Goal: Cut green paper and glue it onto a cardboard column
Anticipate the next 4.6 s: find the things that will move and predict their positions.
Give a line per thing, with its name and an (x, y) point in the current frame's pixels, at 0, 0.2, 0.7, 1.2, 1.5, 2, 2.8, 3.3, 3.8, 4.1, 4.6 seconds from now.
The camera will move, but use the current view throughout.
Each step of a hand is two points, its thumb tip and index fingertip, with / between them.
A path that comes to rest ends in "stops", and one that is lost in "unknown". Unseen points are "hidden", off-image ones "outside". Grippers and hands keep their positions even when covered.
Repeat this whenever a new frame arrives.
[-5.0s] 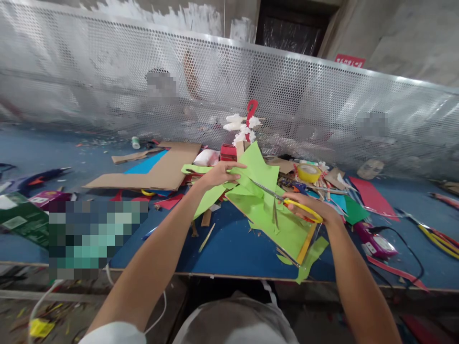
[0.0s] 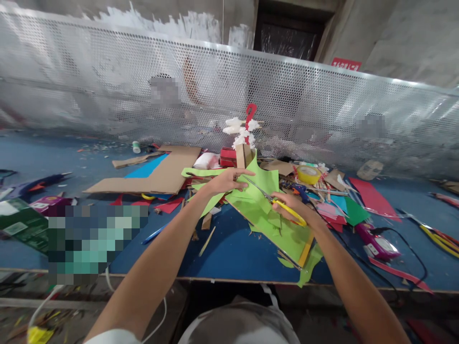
yellow-handled scissors: (279, 204) (279, 204) (277, 205) (284, 206) (288, 209) (284, 212) (287, 215) stops
jagged green paper offcut: (211, 202) (210, 202) (211, 201) (209, 200) (210, 206) (208, 189) (208, 198) stops
left hand: (250, 187)/(256, 177) (251, 188)/(257, 178) (249, 190)/(256, 178) (241, 192)/(250, 180) (216, 198)/(224, 192) (230, 203)/(234, 193) (48, 270)/(85, 235) (45, 275)/(86, 233) (38, 276)/(78, 243) (38, 281)/(79, 244) (50, 268)/(75, 236)
right hand: (267, 205)/(268, 204) (268, 206)/(267, 203) (267, 205)/(267, 204) (275, 209)/(273, 207) (284, 211)/(285, 205) (281, 204)/(279, 198) (273, 202)/(273, 202) (274, 201)/(273, 201) (275, 198)/(274, 200) stops

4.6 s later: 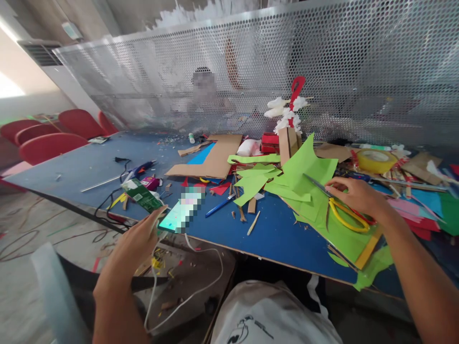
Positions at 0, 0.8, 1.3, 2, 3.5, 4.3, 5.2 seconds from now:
green paper strip: (290, 193) (290, 193) (290, 193) (290, 193) (293, 194) (310, 173) (293, 189)
left hand: (156, 224)/(165, 205) (160, 215)/(175, 202) (154, 224)/(171, 207) unknown
right hand: (326, 188)/(326, 190) (325, 189)/(324, 190) (325, 190)/(324, 190) (325, 190)/(324, 191) (309, 195)/(306, 194) (325, 183)/(326, 186) (319, 190)/(315, 189)

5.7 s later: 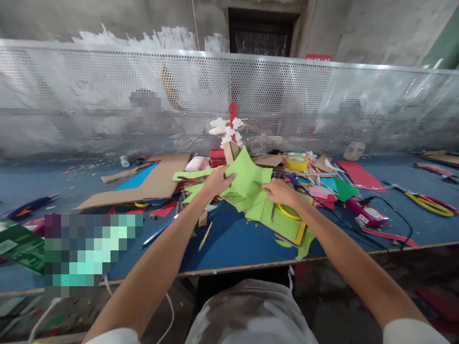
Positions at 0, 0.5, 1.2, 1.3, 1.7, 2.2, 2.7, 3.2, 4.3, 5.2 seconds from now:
large green paper sheet: (247, 176) (210, 128) (244, 156) (243, 157) (250, 169) (260, 165) (267, 155) (262, 159) (252, 157) (258, 157)
green paper strip: (241, 202) (241, 202) (241, 202) (241, 202) (241, 202) (241, 202) (241, 202) (248, 186) (248, 165) (251, 163)
left hand: (236, 176)/(235, 175) (204, 146)/(205, 150) (232, 166)/(230, 162) (235, 168)/(232, 161) (239, 181)/(240, 176) (205, 192)/(207, 184) (196, 180)/(201, 175) (225, 191)/(227, 189) (232, 164)/(221, 160) (240, 167)/(236, 165)
right hand: (268, 192)/(263, 191) (274, 186)/(270, 189) (265, 182)/(265, 183) (267, 177)/(267, 179) (265, 177)/(266, 177) (277, 170)/(276, 167) (282, 160)/(284, 159) (279, 163)/(279, 161) (268, 170)/(268, 162) (267, 169)/(268, 164)

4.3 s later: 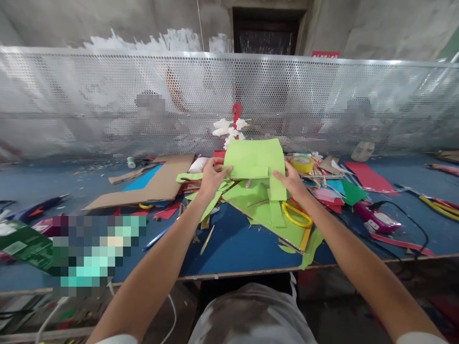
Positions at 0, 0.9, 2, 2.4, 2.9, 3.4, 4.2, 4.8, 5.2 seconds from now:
large green paper sheet: (255, 160) (261, 160) (274, 180) (266, 214) (268, 218) (271, 215) stops
green paper strip: (249, 173) (253, 170) (236, 186) (240, 199) (240, 201) (244, 202) (251, 204) stops
left hand: (234, 167)/(224, 162) (242, 169)/(239, 167) (233, 175)/(232, 168) (242, 187)/(237, 186) (247, 185)/(244, 181) (243, 190)/(245, 183) (162, 220)/(139, 215) (243, 187)/(242, 177) (247, 190)/(251, 182)
right hand: (271, 172)/(271, 164) (270, 171)/(272, 166) (326, 149)/(288, 154) (289, 162)/(293, 158) (244, 179)/(240, 176) (252, 180)/(250, 178) (251, 185)/(248, 185) (251, 183)/(249, 183) (251, 182)/(249, 181)

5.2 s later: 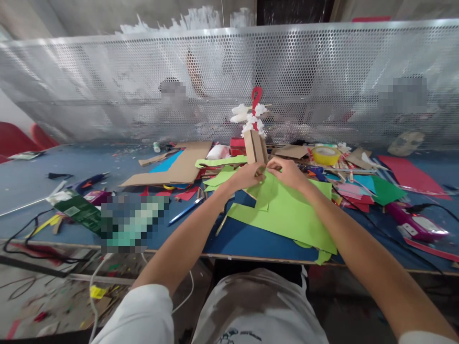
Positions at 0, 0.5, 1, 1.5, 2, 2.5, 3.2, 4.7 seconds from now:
green paper strip: (264, 192) (264, 191) (264, 191) (263, 191) (264, 191) (264, 192) (265, 187) (268, 180)
left hand: (263, 179)/(267, 171) (265, 184)/(261, 181) (264, 185)/(261, 181) (264, 186)/(261, 181) (263, 184)/(260, 180) (263, 183)/(263, 181) (263, 176)/(266, 178) (263, 192)/(264, 187)
right hand: (268, 171)/(266, 169) (269, 169)/(267, 167) (269, 170)/(268, 168) (270, 170)/(268, 168) (271, 168)/(270, 167) (271, 168)/(270, 168) (271, 168)/(270, 167) (274, 164)/(272, 163)

